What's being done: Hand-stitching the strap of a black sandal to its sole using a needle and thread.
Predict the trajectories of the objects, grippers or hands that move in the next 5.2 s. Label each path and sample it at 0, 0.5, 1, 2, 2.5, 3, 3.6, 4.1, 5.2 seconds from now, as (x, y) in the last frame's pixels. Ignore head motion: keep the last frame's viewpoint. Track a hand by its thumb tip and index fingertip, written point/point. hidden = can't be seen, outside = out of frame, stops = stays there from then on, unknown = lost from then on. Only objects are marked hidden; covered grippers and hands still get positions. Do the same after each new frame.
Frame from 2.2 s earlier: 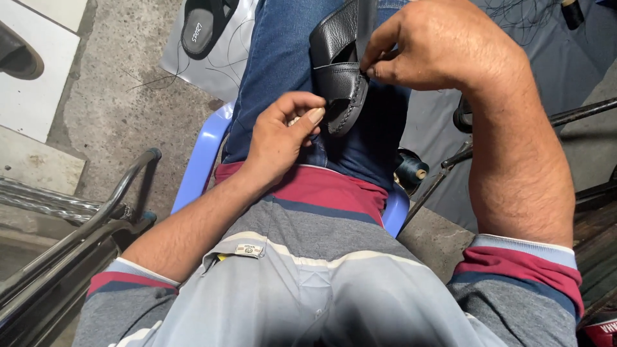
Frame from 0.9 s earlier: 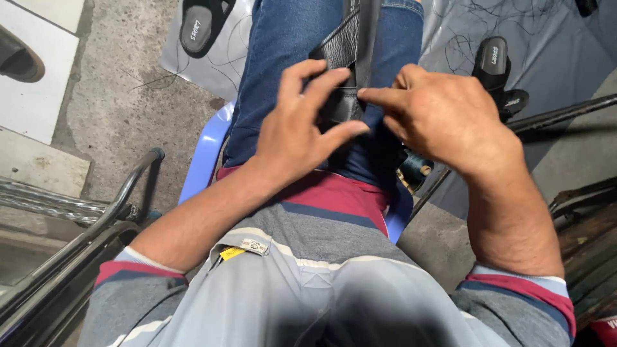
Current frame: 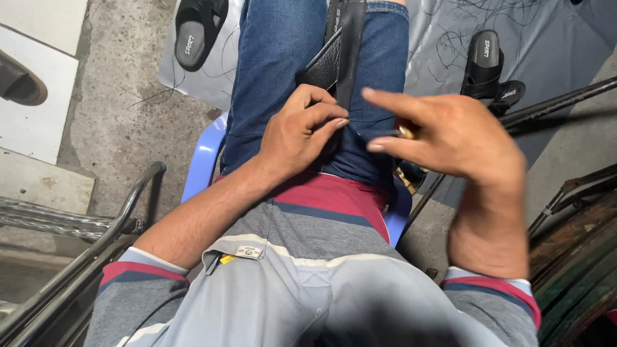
brass-handled stitching awl: (403, 130) (367, 128) (370, 125) (375, 120) (372, 125) (365, 119) (354, 119) (355, 118) hidden
black sewing thread: (355, 123) (344, 129) (388, 112) (341, 115) (337, 119) hidden hidden hidden hidden
left hand: (343, 122)/(346, 114) (330, 140)/(334, 135) (325, 141)/(328, 135) (305, 142)/(300, 138) (293, 149)/(298, 145) (303, 126)/(308, 110) (331, 115)/(329, 109) (334, 116)/(331, 106) (341, 115)/(341, 112)
right hand: (374, 152)/(365, 94) (352, 134)/(348, 125) (609, 101)/(607, 91) (351, 117)/(349, 114) (345, 120)/(344, 117) (380, 132)/(368, 114) (371, 129)/(355, 117) (376, 128)/(355, 117) (357, 117)/(363, 117)

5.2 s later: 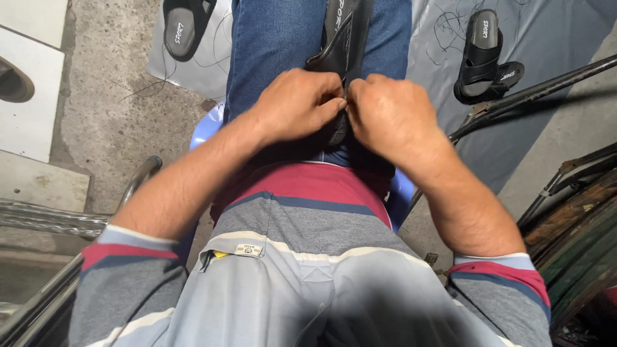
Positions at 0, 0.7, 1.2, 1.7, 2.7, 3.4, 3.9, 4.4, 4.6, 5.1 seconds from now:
black cross-strap sandal: (345, 48) (326, 55) (320, 49) (315, 54) (331, 47) (335, 44) (333, 52) (331, 54) (331, 59) (331, 59)
brass-handled stitching awl: hidden hidden hidden hidden (397, 62) (425, 106) (368, 117) (562, 80) (375, 111) (368, 92)
black sewing thread: hidden hidden hidden hidden (361, 82) (358, 93) (340, 111) (401, 104) (351, 105) (344, 103)
left hand: (339, 102)/(340, 99) (295, 154)/(299, 152) (308, 113)/(298, 100) (320, 113)/(302, 99) (333, 132)/(324, 87) (339, 94)/(341, 94) (329, 132)/(328, 131) (307, 132)/(309, 113) (304, 134)/(304, 123) (307, 247)/(309, 268)
right hand: (356, 103)/(362, 103) (355, 92)/(347, 87) (350, 68)/(352, 67) (346, 85)/(350, 80) (429, 77)/(391, 56) (392, 132)/(382, 54) (352, 126)/(349, 119) (383, 105)/(383, 80) (359, 110)/(356, 102) (344, 88)/(343, 86)

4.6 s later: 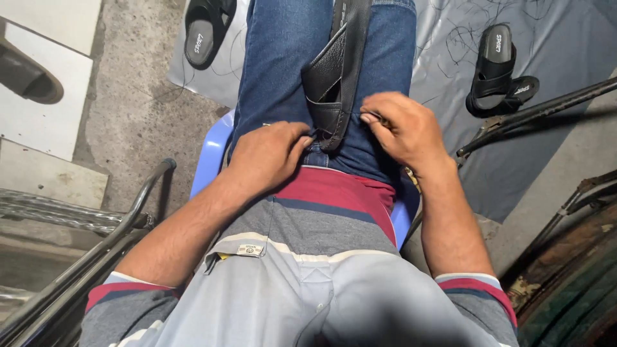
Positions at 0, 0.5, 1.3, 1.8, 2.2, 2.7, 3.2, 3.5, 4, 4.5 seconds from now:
brass-handled stitching awl: (378, 118) (371, 99) (372, 107) (396, 153) (360, 112) (347, 110) (350, 109) hidden hidden hidden
black sewing thread: (355, 112) (348, 110) (337, 107) hidden hidden hidden hidden hidden hidden hidden
left hand: (308, 139)/(309, 129) (304, 243)/(305, 265) (303, 140)/(310, 132) (255, 106)/(229, 94) (333, 129)/(326, 100) (334, 130)/(318, 111) (341, 131)/(323, 114) (349, 135)/(345, 92) (350, 131)/(346, 90) (306, 151)/(308, 142)
right hand: (363, 117)/(360, 109) (347, 95)/(347, 94) (345, 101)/(345, 96) (377, 161)/(372, 144) (371, 123)/(360, 111) (365, 114)/(353, 108) (370, 119)/(356, 113) (373, 119)/(358, 113) (366, 115)/(358, 110) (367, 101)/(361, 97)

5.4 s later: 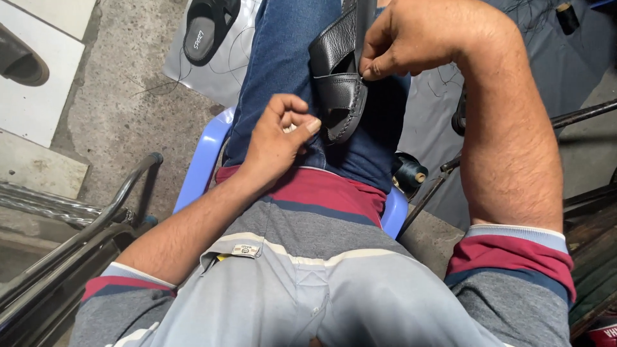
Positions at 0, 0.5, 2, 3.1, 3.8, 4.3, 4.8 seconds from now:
black cross-strap sandal: (341, 58) (338, 63) (332, 67) (349, 66) (351, 55) (348, 67) (347, 70)
brass-handled stitching awl: (366, 73) hidden hidden (392, 89) (413, 135) (374, 135) hidden
black sewing thread: hidden hidden hidden (369, 98) (363, 124) (342, 133) (416, 118)
left hand: (316, 123)/(305, 110) (334, 120)/(316, 107) (325, 130)/(308, 118) (345, 139)/(335, 105) (348, 114)/(353, 112) (329, 139)/(331, 134) (321, 145)/(325, 135)
right hand: (367, 74)/(371, 79) (366, 87)/(366, 86) (343, 109)/(346, 99) (427, 111)/(396, 84) (389, 146)/(379, 87) (355, 130)/(356, 129) (561, 133)/(567, 117)

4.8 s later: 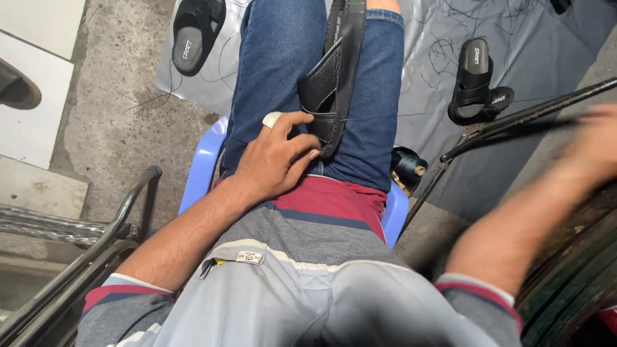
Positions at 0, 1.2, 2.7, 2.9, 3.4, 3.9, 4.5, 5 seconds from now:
black cross-strap sandal: (335, 73) (322, 75) (344, 70) (348, 67) (335, 78) (329, 76) (321, 83) (323, 68)
brass-handled stitching awl: hidden (366, 118) (350, 119) hidden hidden hidden hidden hidden
black sewing thread: (410, 115) (332, 111) hidden hidden hidden hidden hidden hidden
left hand: (315, 152)/(318, 141) (281, 166)/(283, 160) (336, 127)/(330, 119) (342, 128)/(336, 122) (317, 141)/(315, 119) (297, 167)/(298, 168) (308, 149)/(314, 143) (319, 129)/(303, 121)
right hand: (558, 120)/(563, 104) (344, 110)/(343, 108) (370, 134)/(354, 123) (368, 132)/(357, 126) (354, 118)/(357, 118) (351, 112)/(347, 114) (341, 126)/(338, 117) (349, 98)/(343, 90)

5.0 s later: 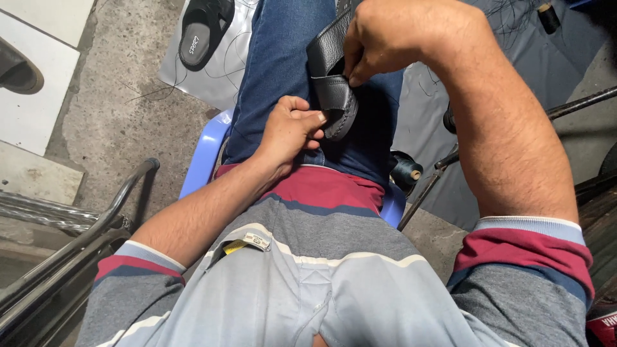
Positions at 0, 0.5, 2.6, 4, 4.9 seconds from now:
black cross-strap sandal: (332, 56) (337, 65) (346, 71) (341, 69) (341, 69)
brass-handled stitching awl: hidden hidden hidden (381, 95) (425, 18)
black sewing thread: hidden hidden (412, 123) (380, 82) hidden
left hand: (324, 116)/(308, 108) (318, 127)/(304, 115) (324, 137)/(329, 128) (296, 140)/(301, 136) (201, 103)/(208, 123)
right hand: (356, 83)/(351, 76) (347, 104)/(351, 102) (597, 130)/(591, 117) (356, 92)/(356, 90) (404, 1)/outside

